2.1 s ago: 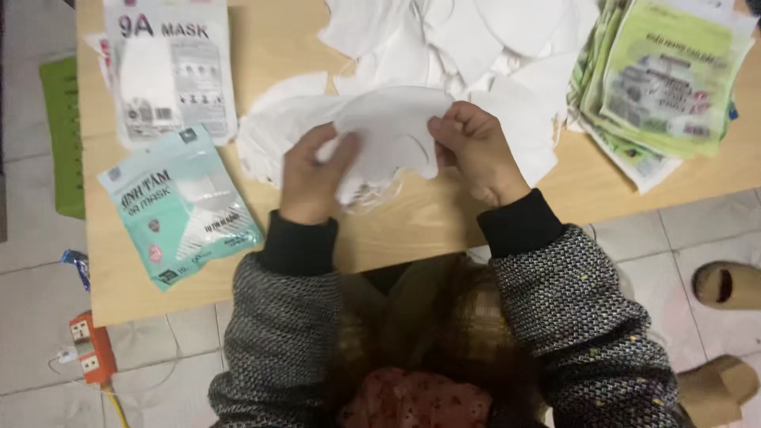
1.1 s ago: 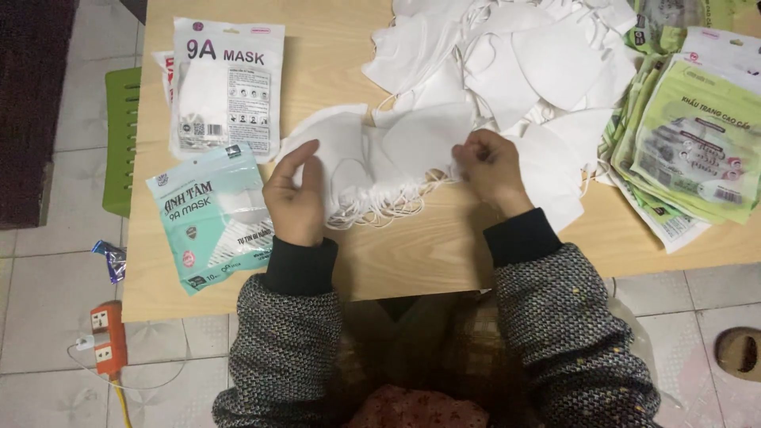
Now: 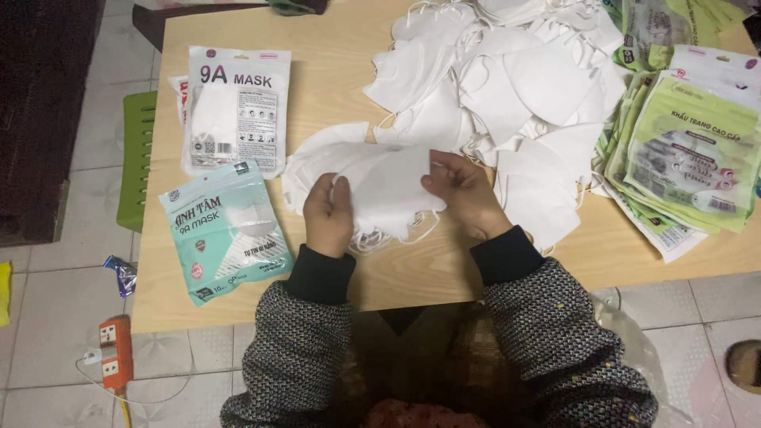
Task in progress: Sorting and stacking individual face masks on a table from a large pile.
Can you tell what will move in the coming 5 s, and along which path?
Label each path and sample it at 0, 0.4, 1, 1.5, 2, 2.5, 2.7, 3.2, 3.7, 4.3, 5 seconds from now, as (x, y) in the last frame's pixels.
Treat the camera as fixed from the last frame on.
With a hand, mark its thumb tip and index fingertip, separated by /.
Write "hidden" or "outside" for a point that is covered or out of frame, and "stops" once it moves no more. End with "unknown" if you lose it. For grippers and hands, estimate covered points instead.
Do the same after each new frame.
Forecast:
stack of white face masks: (363, 194) (373, 191) (328, 167) (320, 165) (315, 166) (363, 185) (307, 164) (322, 176) (354, 176) (311, 170) (318, 174)
white folded face mask: hidden hidden (403, 169) (396, 167) (399, 169) (383, 172) hidden hidden hidden hidden hidden
left hand: (340, 180)/(351, 182) (334, 164)/(352, 165) (299, 176)/(298, 162) (293, 176)/(291, 162) (288, 176)/(285, 161) (353, 174)/(351, 170) (282, 169)/(280, 163) (291, 176)/(293, 159) (335, 177)/(326, 160) (285, 177)/(278, 161) (293, 173)/(287, 163)
right hand: (420, 180)/(426, 157) (424, 170)/(428, 169) (411, 186)/(422, 171) (383, 202)/(401, 168) (417, 180)/(412, 173) (385, 194)/(385, 184) (382, 198)/(388, 179) (417, 169)/(418, 161) (376, 203)/(371, 191) (398, 189)/(399, 178) (377, 202)/(379, 182)

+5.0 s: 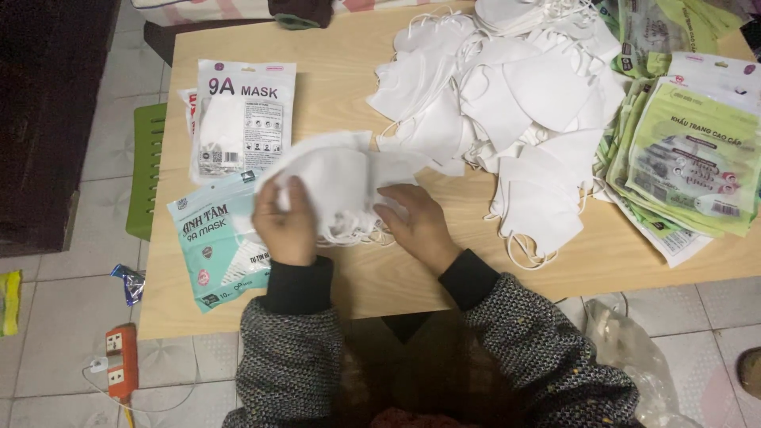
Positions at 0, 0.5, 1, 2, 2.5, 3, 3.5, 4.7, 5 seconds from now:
stack of white face masks: (321, 182) (317, 183) (333, 181) (336, 179) (265, 176) (231, 176) (254, 181) (250, 176) (341, 186)
thick bunch of white face masks: (383, 190) (383, 190) hidden hidden (347, 191) (353, 183) (486, 115) (533, 174) (533, 174)
white folded face mask: (329, 150) (329, 150) (329, 150) (329, 150) (329, 150) (329, 150) (329, 150) (349, 151) (433, 133)
left hand: (297, 181)/(291, 172) (287, 185)/(287, 166) (307, 183)/(303, 167) (323, 179)/(315, 170) (246, 181)/(227, 171) (213, 185)/(194, 175) (232, 182)/(216, 174) (234, 189)/(223, 173) (320, 178)/(315, 163)
right hand: (379, 209)/(380, 189) (414, 181)/(412, 174) (374, 210)/(370, 194) (371, 207)/(364, 189) (347, 221)/(361, 180) (325, 198)/(321, 166) (495, 146)/(520, 89) (364, 156)/(380, 132) (466, 135)/(470, 126)

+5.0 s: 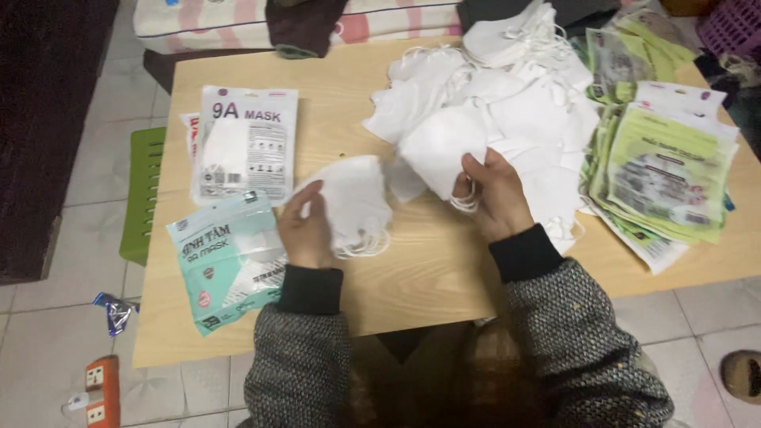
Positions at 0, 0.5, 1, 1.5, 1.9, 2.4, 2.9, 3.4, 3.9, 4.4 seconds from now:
stack of white face masks: (353, 200) (433, 206) (445, 206) (445, 266) stops
white folded face mask: hidden hidden hidden (413, 201) (413, 201) (430, 184) (408, 189) (423, 175) hidden hidden
left hand: (322, 197)/(318, 182) (385, 190)/(386, 197) (359, 179)/(374, 179) (343, 196)/(313, 155) (346, 188)/(359, 177) (315, 188)/(325, 172) (371, 189)/(374, 189) (350, 199)/(344, 168) (339, 193)/(354, 182) (318, 194)/(329, 179)
right hand: (460, 154)/(464, 146) (430, 201)/(429, 198) (444, 180)/(440, 181) (418, 195)/(426, 182) (430, 202)/(432, 191) (468, 170)/(472, 167) (442, 182)/(445, 176) (460, 166)/(458, 159) (417, 200)/(429, 179) (420, 218)/(429, 194)

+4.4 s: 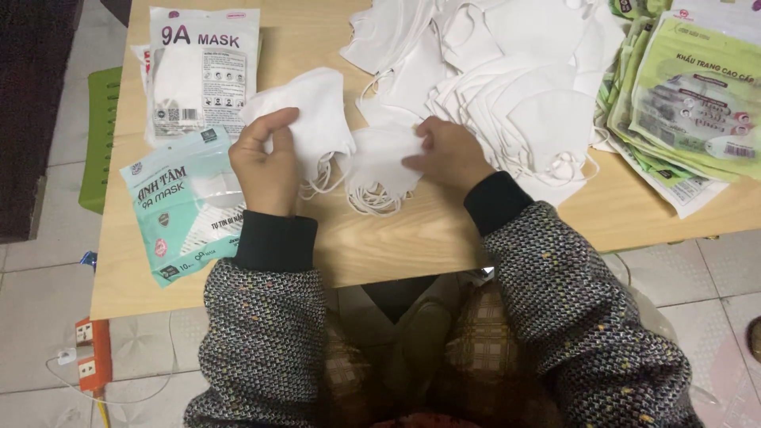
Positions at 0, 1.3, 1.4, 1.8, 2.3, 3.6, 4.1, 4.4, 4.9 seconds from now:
white folded face mask: hidden hidden (383, 152) (379, 152) (386, 133) (359, 136) hidden hidden hidden
white folded face mask: hidden hidden hidden hidden hidden hidden (384, 150) (390, 110) (343, 141)
left hand: (283, 130)/(294, 109) (276, 131)/(280, 100) (275, 129)/(285, 107) (269, 129)/(283, 109) (266, 128)/(276, 110) (335, 125)/(325, 124) (282, 125)/(289, 109) (273, 119)/(274, 105) (308, 129)/(303, 125)
right hand: (409, 162)/(421, 137) (406, 150)/(415, 124) (410, 145)/(416, 125) (399, 156)/(412, 128) (403, 129)/(407, 105) (376, 122)/(379, 115) (401, 154)/(415, 125) (403, 118)/(414, 103) (378, 126)/(382, 119)

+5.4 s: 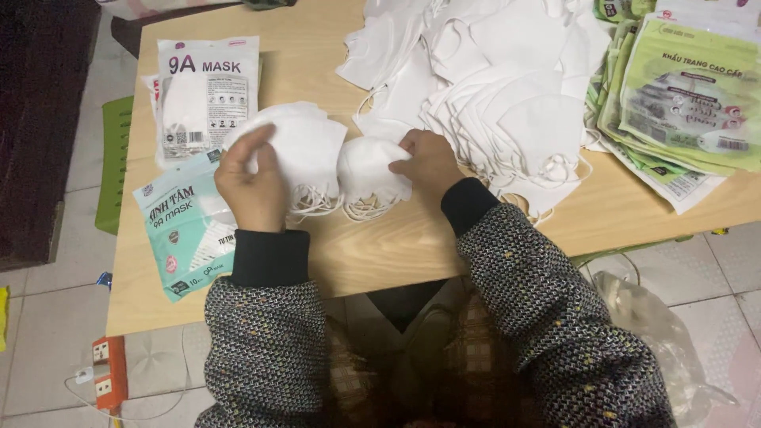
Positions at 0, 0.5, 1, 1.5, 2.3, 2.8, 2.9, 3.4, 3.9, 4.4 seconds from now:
stack of white face masks: (375, 170) (383, 138) (356, 146) (358, 142) (349, 150) (322, 159) (317, 159) (295, 150) (288, 152) (313, 155)
white folded face mask: hidden hidden hidden hidden hidden hidden hidden (376, 166) (387, 106) (322, 140)
left hand: (267, 147)/(271, 129) (254, 147)/(256, 133) (294, 129)/(309, 132) (286, 133)/(301, 138) (294, 120)/(315, 136) (290, 132)/(295, 132) (291, 131)/(299, 132) (277, 142)/(266, 140) (260, 143)/(260, 130) (279, 141)/(282, 153)
right hand: (392, 166)/(402, 146) (416, 119)/(423, 107) (400, 118)/(403, 108) (415, 99)/(416, 82) (392, 121)/(396, 114) (401, 105)/(405, 101) (395, 106)/(401, 100) (387, 156)/(401, 129) (398, 111)/(410, 106) (380, 142)/(386, 131)

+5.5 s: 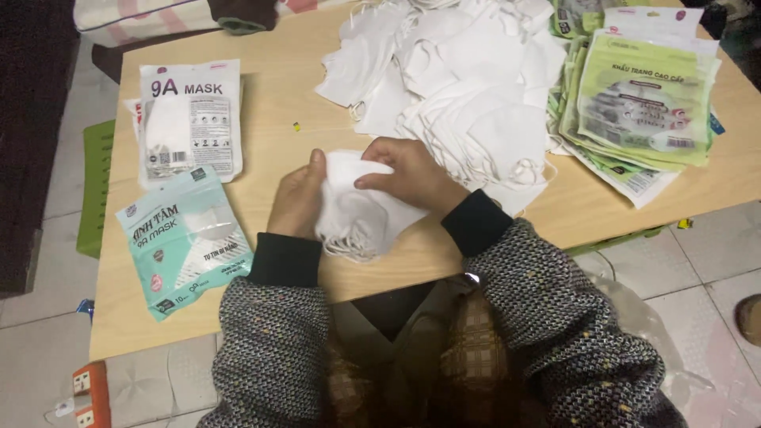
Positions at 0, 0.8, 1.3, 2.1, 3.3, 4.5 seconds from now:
stack of white face masks: (357, 202) (388, 186) (381, 183) (377, 179) (373, 171) (373, 172)
white folded face mask: (509, 140) (504, 139) (423, 150) hidden hidden hidden
left hand: (319, 150)/(334, 176) (366, 161)/(365, 168) (351, 150)/(350, 148) (348, 164)/(359, 152) (341, 166)/(349, 151) (341, 163)/(349, 150)
right hand: (355, 184)/(359, 162) (514, 130)/(554, 100) (453, 123)/(459, 117) (504, 123)/(512, 116) (491, 126)/(524, 105) (511, 126)/(534, 106)

